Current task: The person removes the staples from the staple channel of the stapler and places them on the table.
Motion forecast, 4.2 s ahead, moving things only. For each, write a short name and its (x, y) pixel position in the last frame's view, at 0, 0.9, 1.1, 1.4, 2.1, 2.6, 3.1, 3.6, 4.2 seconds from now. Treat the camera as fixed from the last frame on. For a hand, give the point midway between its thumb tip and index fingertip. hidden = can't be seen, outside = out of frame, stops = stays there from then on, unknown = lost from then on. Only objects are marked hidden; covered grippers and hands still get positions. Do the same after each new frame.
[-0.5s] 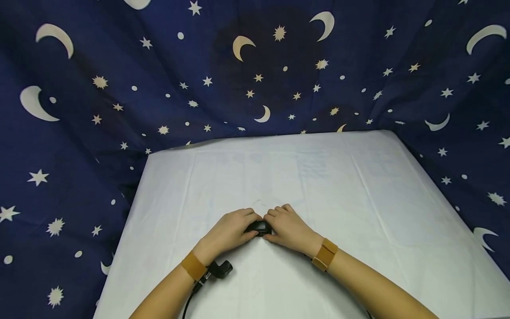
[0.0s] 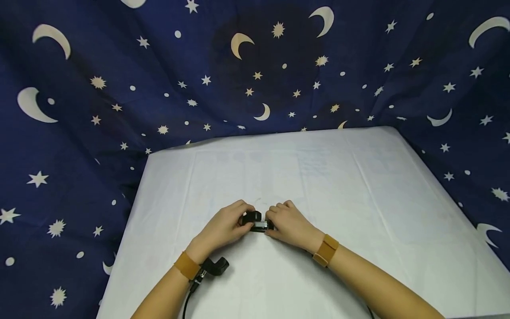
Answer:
black stapler: (257, 224) (240, 226) (239, 226) (246, 228) stops
left hand: (262, 220) (222, 229) (224, 228) (254, 233) (259, 232) (253, 232) (249, 232) stops
right hand: (275, 230) (275, 229) (275, 229) (276, 230) (275, 229) (274, 230) (273, 227) (264, 231) (263, 226)

